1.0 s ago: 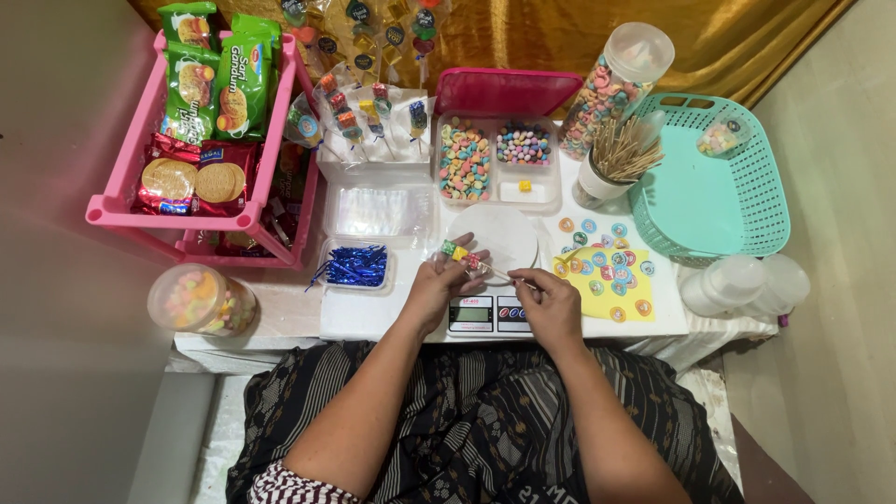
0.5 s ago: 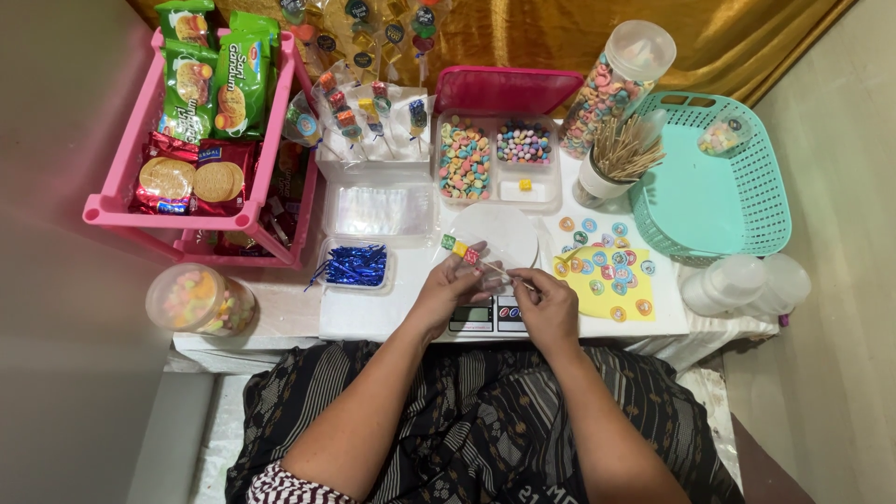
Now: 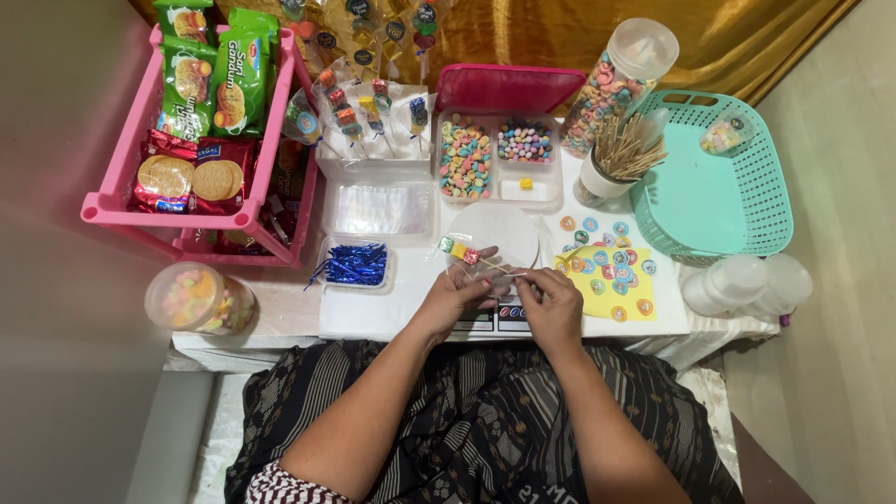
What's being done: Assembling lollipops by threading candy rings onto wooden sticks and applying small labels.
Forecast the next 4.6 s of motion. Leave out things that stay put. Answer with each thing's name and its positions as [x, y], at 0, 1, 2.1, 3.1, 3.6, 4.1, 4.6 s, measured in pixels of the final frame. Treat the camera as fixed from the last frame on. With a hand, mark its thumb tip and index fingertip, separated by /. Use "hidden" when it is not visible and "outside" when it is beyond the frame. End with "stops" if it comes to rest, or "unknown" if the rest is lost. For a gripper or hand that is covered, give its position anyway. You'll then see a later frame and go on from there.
dice candy skewer in clear wrapper: [468, 253] [470, 260] [467, 263] [465, 261] [476, 268] stops
left hand: [489, 282]/[490, 250] [468, 254]/[487, 249] [479, 267]/[479, 254] [479, 268]/[472, 249] [492, 279]/[485, 258] stops
right hand: [519, 282]/[514, 276] [523, 279]/[516, 271] [520, 281]/[523, 259] [535, 275]/[533, 256] [508, 286]/[506, 267] [501, 286]/[496, 277] [498, 289]/[497, 286]

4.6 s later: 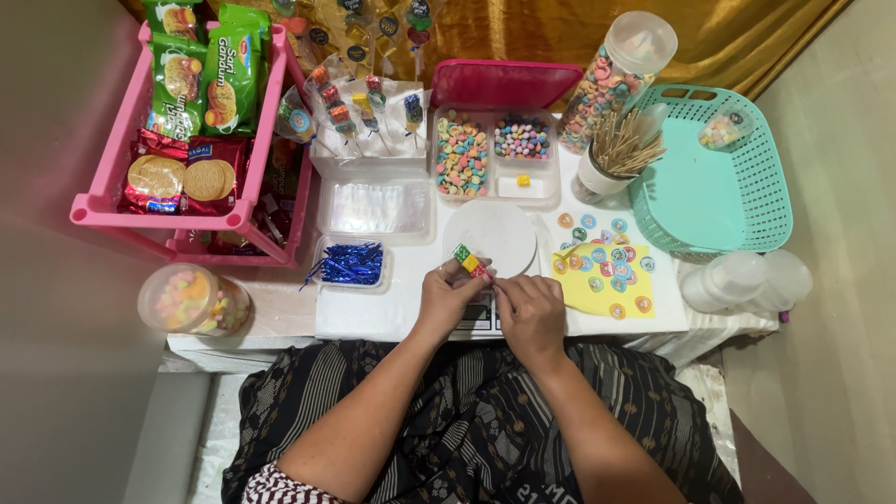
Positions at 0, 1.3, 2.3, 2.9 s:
left hand: [497, 278]/[483, 262] [490, 284]/[482, 270] [486, 282]/[479, 270] [459, 261]/[465, 260]

